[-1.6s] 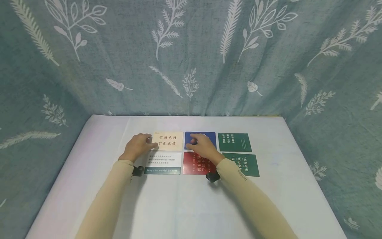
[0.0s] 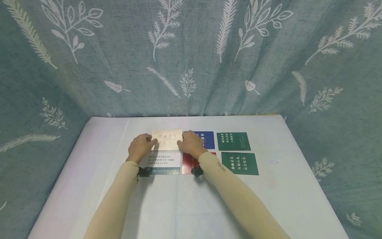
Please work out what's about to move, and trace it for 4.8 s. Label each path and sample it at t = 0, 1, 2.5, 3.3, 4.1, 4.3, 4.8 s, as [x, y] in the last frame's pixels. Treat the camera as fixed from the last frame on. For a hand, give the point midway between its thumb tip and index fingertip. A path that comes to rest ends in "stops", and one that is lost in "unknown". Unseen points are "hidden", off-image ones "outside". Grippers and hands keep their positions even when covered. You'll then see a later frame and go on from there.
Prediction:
beige postcard with calligraphy: [167, 140] [167, 134] [174, 141] [173, 140] [176, 145] stops
right hand: [177, 142] [180, 132] [186, 138] [187, 138] [188, 140] stops

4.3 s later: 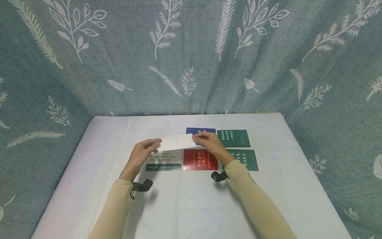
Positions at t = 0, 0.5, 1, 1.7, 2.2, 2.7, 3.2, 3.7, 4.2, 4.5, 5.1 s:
beige postcard with calligraphy: [177, 143] [176, 142] [176, 139] [167, 126] [166, 131] [166, 137] stops
left hand: [156, 141] [154, 142] [153, 141] [145, 126] [146, 131] [147, 138] [147, 139] [150, 135] [168, 133] [179, 133] [184, 135]
right hand: [188, 138] [189, 140] [188, 138] [180, 129] [177, 134] [175, 138] [176, 138] [181, 135] [198, 131] [208, 130] [210, 136]

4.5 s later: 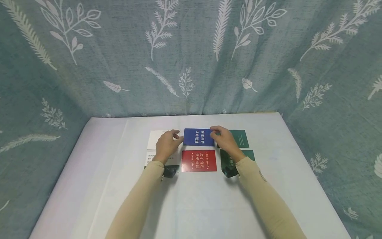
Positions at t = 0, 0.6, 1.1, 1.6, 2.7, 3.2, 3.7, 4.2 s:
left hand: [177, 134] [182, 136] [183, 139] [182, 136] [179, 133] [181, 138] stops
right hand: [206, 131] [208, 137] [208, 139] [208, 138] [212, 133] [214, 136] stops

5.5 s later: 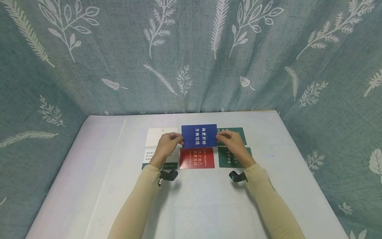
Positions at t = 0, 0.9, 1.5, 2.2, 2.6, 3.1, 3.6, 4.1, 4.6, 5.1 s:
blue postcard with white text: [199, 136] [199, 136] [199, 138] [200, 136] [200, 134] [198, 129] [197, 127] [197, 133] [197, 136] [197, 136]
left hand: [178, 137] [177, 136] [177, 135] [179, 134] [178, 135] [176, 128] [176, 127] [177, 133] [177, 137] [178, 137]
right hand: [211, 135] [211, 135] [211, 135] [212, 134] [212, 132] [211, 129] [209, 127] [208, 132] [206, 136] [207, 135]

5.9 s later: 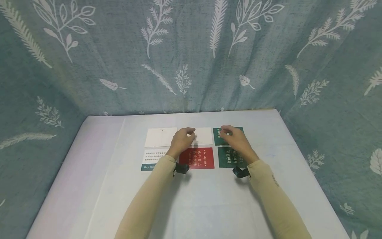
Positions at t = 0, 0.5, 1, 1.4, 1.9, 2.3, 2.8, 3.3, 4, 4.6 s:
left hand: [189, 132] [205, 133] [211, 137] [210, 138] [211, 138] [211, 135] [207, 128] [206, 130] [206, 135] [204, 136]
right hand: [216, 129] [232, 130] [241, 133] [241, 135] [239, 136] [240, 134] [241, 128] [241, 130] [239, 134] [236, 137]

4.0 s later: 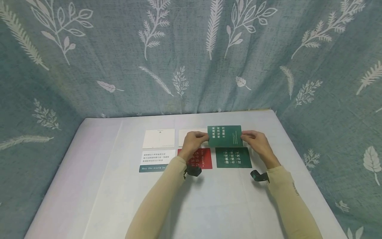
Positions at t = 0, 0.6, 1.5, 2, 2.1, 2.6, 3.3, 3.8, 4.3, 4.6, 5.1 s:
green postcard with white text: [225, 136] [222, 138] [223, 136] [223, 139] [223, 139] [224, 137] [227, 126] [228, 127] [228, 132] stops
left hand: [203, 136] [201, 136] [202, 136] [200, 135] [200, 135] [203, 138] [205, 127] [207, 127] [208, 135] stops
right hand: [236, 134] [233, 138] [234, 137] [233, 136] [233, 136] [234, 136] [238, 125] [239, 126] [239, 133] stops

